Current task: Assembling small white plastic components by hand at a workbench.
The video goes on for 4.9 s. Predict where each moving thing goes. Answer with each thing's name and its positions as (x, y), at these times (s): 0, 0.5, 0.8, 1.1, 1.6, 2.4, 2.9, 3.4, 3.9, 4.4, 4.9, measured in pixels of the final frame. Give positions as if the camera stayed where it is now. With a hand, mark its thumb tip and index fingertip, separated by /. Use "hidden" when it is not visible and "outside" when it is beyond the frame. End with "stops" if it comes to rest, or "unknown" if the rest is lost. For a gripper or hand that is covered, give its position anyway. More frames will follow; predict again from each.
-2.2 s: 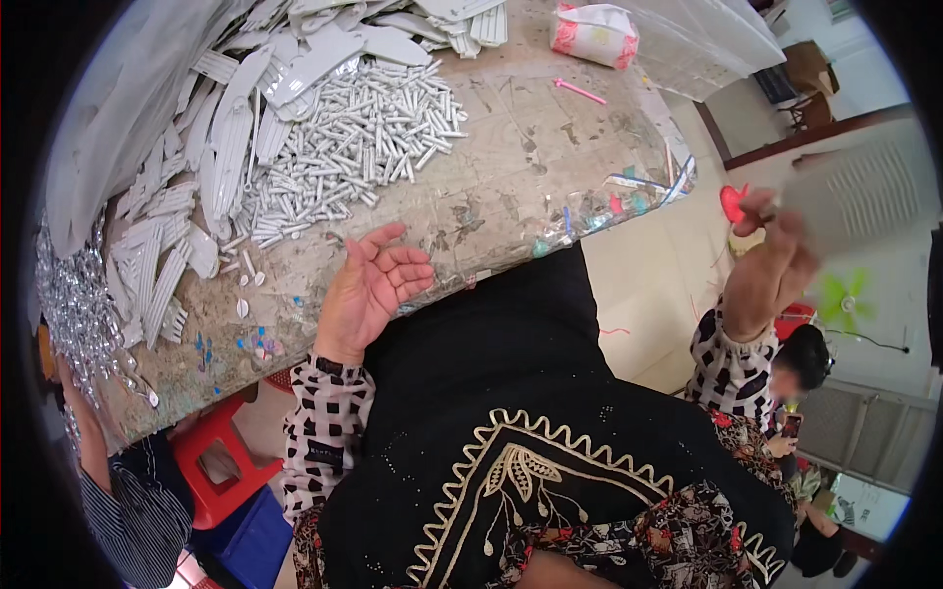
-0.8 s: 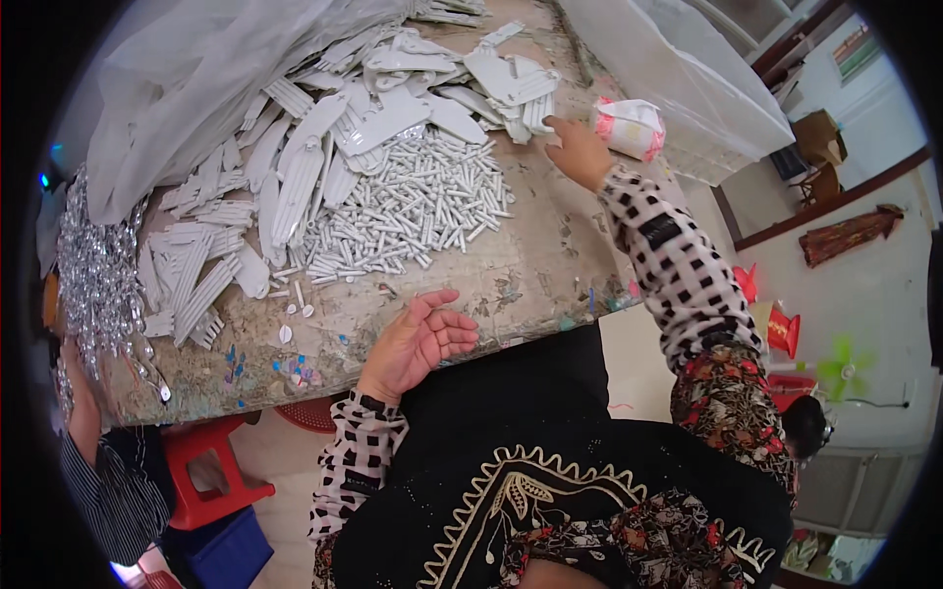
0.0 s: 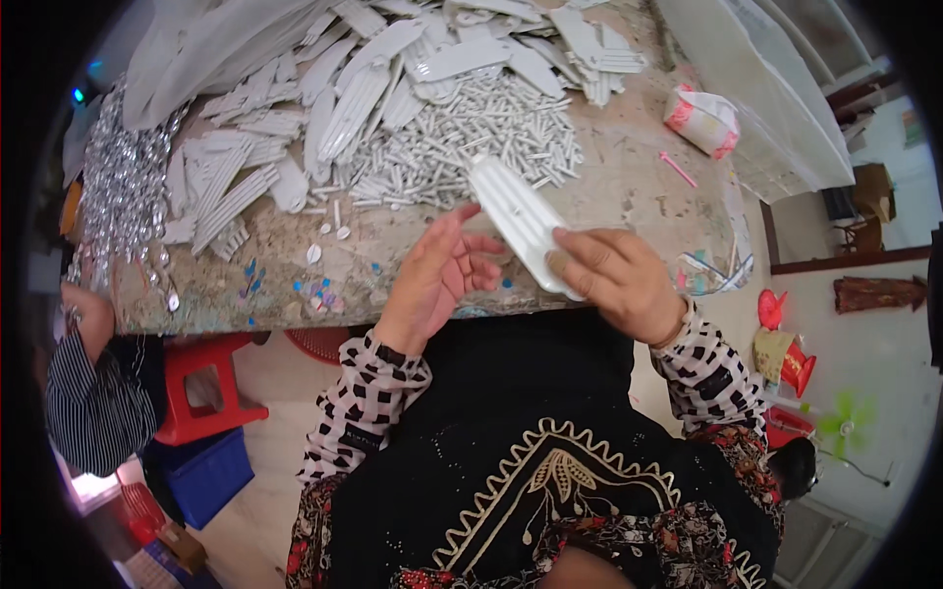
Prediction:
curved white plastic cover: (522, 224) (473, 291) (489, 274) (525, 254) (525, 254) (480, 279) (463, 308) (509, 293) (480, 246) (481, 276) (482, 262)
flat ribbed white plastic arm: (236, 205) (236, 205) (236, 205) (242, 195) (250, 194) (467, 258) (436, 208) (401, 251) (462, 268) (464, 290) (463, 270)
left hand: (453, 222)/(481, 213) (432, 245)/(440, 234) (402, 245)/(406, 230) (239, 215)/(232, 190) (241, 222)/(236, 187) (417, 281)/(458, 239) (383, 186)/(402, 175) (344, 177)/(406, 164) (413, 221)/(441, 183) (438, 260)/(443, 203) (439, 232)/(450, 199)
right hand: (591, 276)/(561, 251) (499, 274)/(456, 294) (521, 250)/(475, 277) (552, 236)/(510, 252) (554, 237)/(510, 252) (521, 314)/(495, 279) (491, 341)/(489, 278) (551, 341)/(509, 281) (489, 310)/(491, 230) (496, 333)/(489, 250) (489, 324)/(490, 240)

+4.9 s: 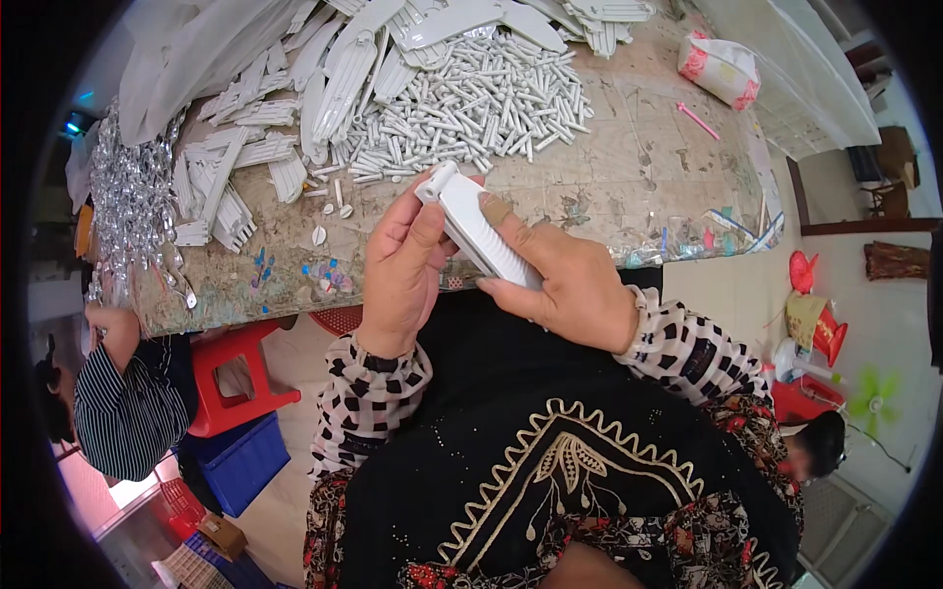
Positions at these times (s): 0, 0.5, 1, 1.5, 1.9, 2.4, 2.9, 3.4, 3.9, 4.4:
curved white plastic cover: (483, 228) (483, 222) (521, 292) (472, 269) (430, 240) (445, 244) (440, 256) (448, 249) (439, 258) (442, 235)
flat ribbed white plastic arm: (460, 239) (499, 201) (510, 273) (459, 262) (420, 231) (436, 236) (434, 243) (439, 241) (432, 249) (434, 228)
small white plastic pin: hidden hidden hidden hidden (481, 163) (474, 213) hidden hidden hidden (463, 200)
left hand: (430, 201)/(445, 164) (480, 242)/(459, 147) (517, 324)/(531, 255) (468, 315)/(460, 281) (407, 278)/(399, 245) (414, 278)/(408, 263) (416, 278)/(411, 263) (419, 281)/(414, 264) (418, 282)/(413, 261) (421, 270)/(408, 249)
right hand: (496, 294)/(490, 205) (514, 254)/(513, 171) (552, 275)/(549, 249) (512, 209)/(506, 199) (488, 176)/(490, 163) (499, 213)/(492, 201) (477, 236)/(469, 225) (407, 173)/(424, 185) (402, 203)/(421, 210) (439, 128)/(434, 152)

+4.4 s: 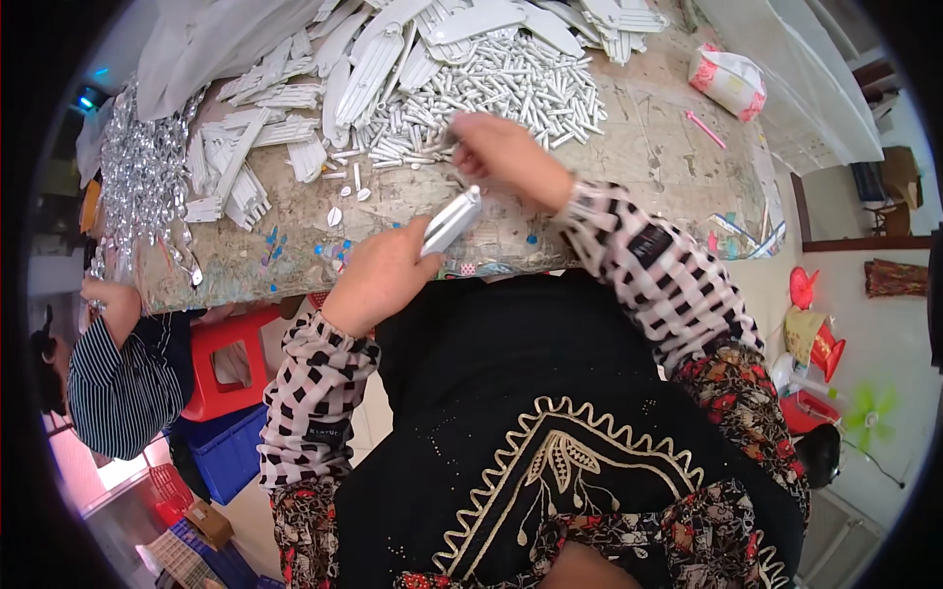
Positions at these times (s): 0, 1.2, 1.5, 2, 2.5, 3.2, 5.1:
curved white plastic cover: (452, 224) (722, 212) (889, 298) (717, 188) hidden hidden hidden
flat ribbed white plastic arm: (445, 216) (733, 213) (900, 274) (726, 189) hidden hidden hidden
curved white plastic cover: hidden hidden hidden hidden hidden outside (531, 225)
left hand: (430, 257)/(419, 236) (518, 211)/(531, 207) unknown
right hand: (456, 120)/(449, 144) (729, 259)/(735, 255) (806, 269)/(810, 255) (721, 248)/(712, 244) (836, 62)/(795, 41) (585, 8)/(609, 5) (534, 238)/(515, 219)

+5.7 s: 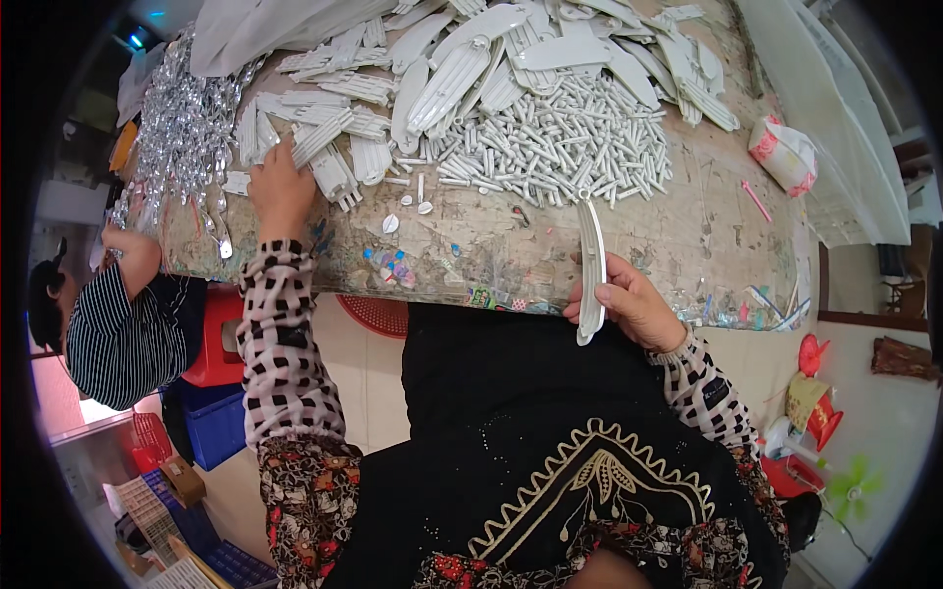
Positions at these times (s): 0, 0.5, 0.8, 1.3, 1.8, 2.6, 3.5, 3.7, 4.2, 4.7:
curved white plastic cover: (594, 272) (596, 271) (551, 274) (602, 293) (631, 278) (578, 279) (597, 308) (585, 335) (551, 301) (518, 258)
flat ribbed white plastic arm: (314, 140) (437, 180) (546, 278) (553, 243) (538, 270) (595, 299) (618, 305) (599, 325) (557, 291) (523, 249)
left hand: (298, 161)/(287, 139) (383, 200)/(393, 160) (486, 253)/(529, 219) (482, 196)/(535, 164) (498, 183)/(539, 167) (554, 257)/(571, 206) (590, 324)/(586, 202) (577, 349)/(588, 239) (536, 329)/(518, 310) (494, 282)/(481, 270)

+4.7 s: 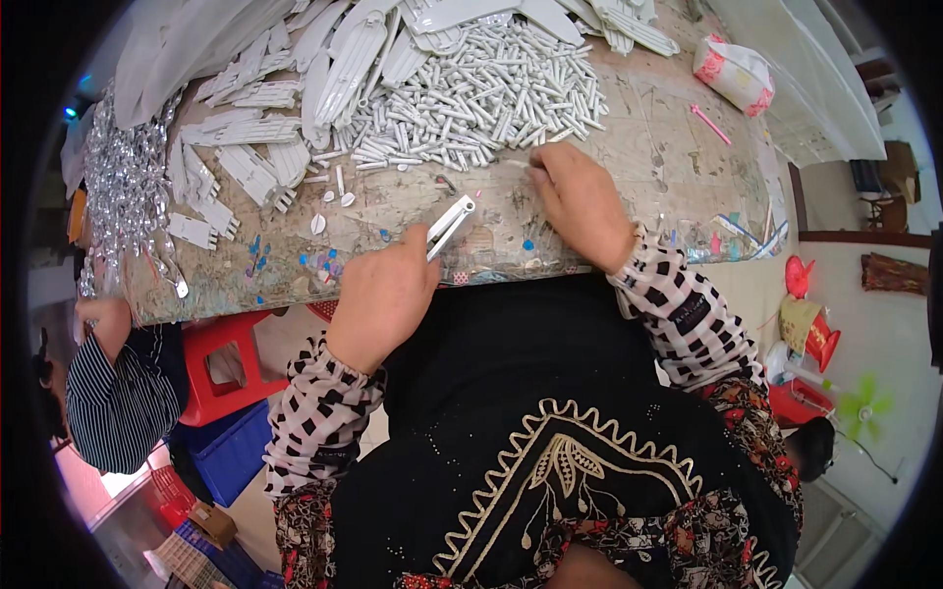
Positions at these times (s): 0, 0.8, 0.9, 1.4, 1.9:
curved white plastic cover: (451, 230) (440, 247) (447, 242) (445, 241) (414, 208)
flat ribbed white plastic arm: (442, 221) (436, 234) (441, 230) (438, 232) (423, 287)
small white plastic pin: (517, 163) hidden hidden hidden (367, 129)
left hand: (431, 260)/(415, 251) (428, 259)/(416, 251) (427, 260)/(415, 255) (426, 262)/(411, 254) (428, 202)/(427, 186)
right hand: (533, 173)/(537, 163) (481, 222)/(477, 209) (467, 224)/(478, 210) (403, 168)/(421, 181) (493, 164)/(481, 158)

